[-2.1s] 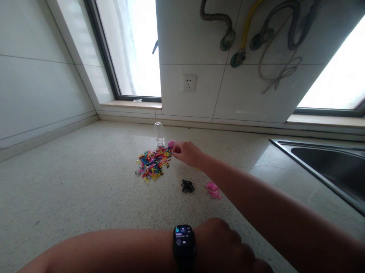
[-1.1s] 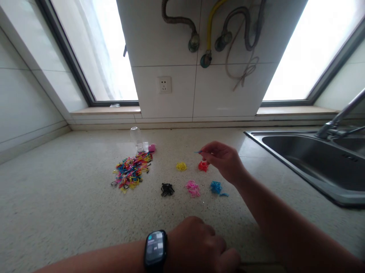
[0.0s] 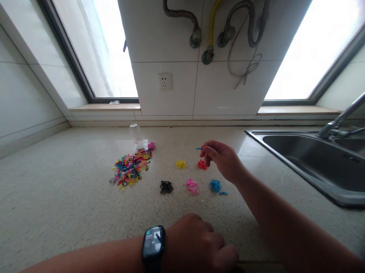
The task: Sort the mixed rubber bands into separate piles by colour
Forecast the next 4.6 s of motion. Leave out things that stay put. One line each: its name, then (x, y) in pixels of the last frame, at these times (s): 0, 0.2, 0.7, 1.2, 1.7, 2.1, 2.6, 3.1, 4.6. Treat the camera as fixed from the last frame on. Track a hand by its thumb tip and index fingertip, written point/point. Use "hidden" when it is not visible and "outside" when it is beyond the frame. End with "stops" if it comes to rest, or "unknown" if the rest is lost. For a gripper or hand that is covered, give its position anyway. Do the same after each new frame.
blue rubber band: (199, 149) (201, 148) (204, 153) (215, 178) hidden hidden hidden hidden hidden
left hand: (231, 262)/(220, 256) (232, 265)/(220, 257) (232, 264)/(220, 256) (232, 267)/(221, 258) (231, 265)/(221, 258) (232, 266)/(220, 258) (231, 265)/(221, 257) (232, 264)/(220, 256) (145, 154)/(147, 154)
right hand: (203, 147)/(203, 151) (204, 146)/(204, 151) (205, 147)/(205, 153) (214, 175)/(216, 178) (219, 185)/(222, 185) (230, 198)/(227, 185) (221, 188)/(228, 181) (205, 155)/(216, 164) (206, 151)/(218, 162)

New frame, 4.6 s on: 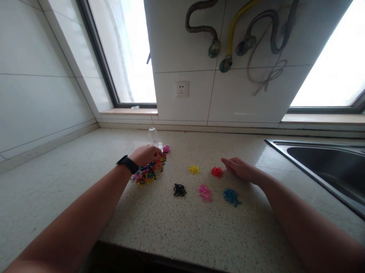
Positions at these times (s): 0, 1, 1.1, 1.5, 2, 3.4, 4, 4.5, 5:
yellow rubber band: hidden hidden hidden hidden (170, 152) (206, 156) (192, 168) hidden hidden
left hand: (160, 157)/(162, 156) (161, 154)/(158, 154) (161, 153)/(158, 155) (162, 152)/(157, 154) (171, 148)/(168, 152) (202, 160)/(200, 156) (192, 169)/(190, 169) (190, 170)/(189, 169) (222, 220)/(221, 217)

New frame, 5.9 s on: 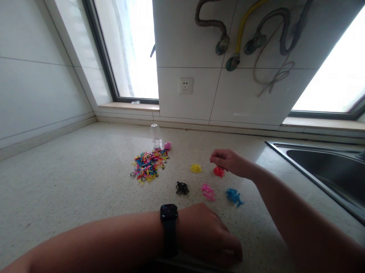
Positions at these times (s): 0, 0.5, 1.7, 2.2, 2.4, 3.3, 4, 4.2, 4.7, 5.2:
black rubber band: hidden hidden (167, 151) (176, 153) (204, 156) (212, 161) (208, 167) (208, 168) (187, 177) (184, 181)
left hand: (233, 264)/(236, 258) (232, 266)/(235, 260) (232, 267)/(235, 260) (233, 270)/(235, 261) (233, 269)/(233, 260) (235, 267)/(229, 259) (233, 263)/(226, 256) (233, 263)/(226, 256) (234, 264)/(227, 259) (233, 265)/(230, 261)
right hand: (210, 159)/(211, 164) (173, 159)/(171, 157) (170, 153)/(170, 155) (180, 153)/(182, 157) (207, 157)/(207, 162) (217, 162)/(216, 166) (211, 168)/(211, 169) (211, 170)/(212, 169) (194, 178)/(194, 180) (190, 180)/(188, 183)

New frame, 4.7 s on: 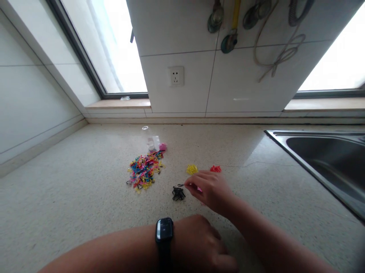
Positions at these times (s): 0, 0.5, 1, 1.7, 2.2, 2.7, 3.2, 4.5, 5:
left hand: (228, 269)/(221, 263) (227, 270)/(224, 264) (222, 263)/(218, 258) (172, 157)/(173, 157) (161, 156)/(158, 154) (162, 157)/(157, 157) (160, 156)/(156, 157) (159, 154)/(156, 155) (162, 151)/(160, 153)
right hand: (188, 187)/(188, 187) (185, 187)/(184, 188) (232, 151)/(228, 153) (228, 151)/(225, 154) stops

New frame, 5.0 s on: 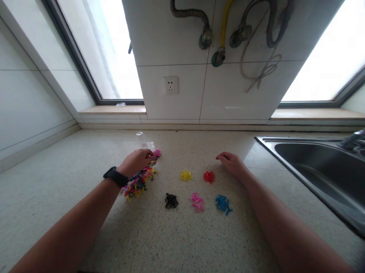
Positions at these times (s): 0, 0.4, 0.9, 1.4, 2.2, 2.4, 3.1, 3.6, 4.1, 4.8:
blue rubber band: (155, 158) (172, 158) (189, 167) (224, 204) hidden hidden hidden hidden hidden hidden
yellow rubber band: hidden hidden hidden hidden hidden hidden hidden hidden (157, 172) (169, 165)
left hand: (156, 156)/(154, 159) (170, 157)/(169, 158) (184, 170)/(183, 165) (221, 206)/(220, 203) (231, 225)/(240, 225) outside outside outside outside outside
right hand: (219, 157)/(216, 160) (219, 157)/(216, 160) (219, 156)/(216, 160) (218, 157)/(215, 159) (218, 156)/(215, 159) (219, 157)/(215, 159) (217, 158)/(215, 161) (172, 167)/(171, 166) (159, 172)/(162, 172) (172, 167)/(173, 168)

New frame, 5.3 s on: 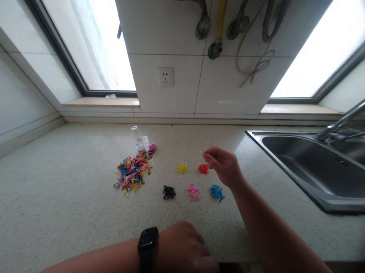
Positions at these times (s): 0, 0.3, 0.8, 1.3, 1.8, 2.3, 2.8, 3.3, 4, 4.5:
yellow rubber band: (202, 154) (208, 149) (203, 152) (185, 169) hidden hidden hidden hidden hidden hidden
left hand: outside/(207, 267) outside/(208, 268) outside/(209, 268) outside/(206, 268) outside/(206, 268) (213, 272)/(209, 268) (212, 271)/(213, 268) (169, 172)/(173, 171) (141, 157)/(140, 155) (148, 153)/(148, 152)
right hand: (204, 154)/(203, 156) (211, 149)/(209, 154) (204, 152)/(203, 155) (190, 170)/(190, 171) (188, 173)/(189, 175) (201, 159)/(200, 161) (203, 153)/(201, 156) stops

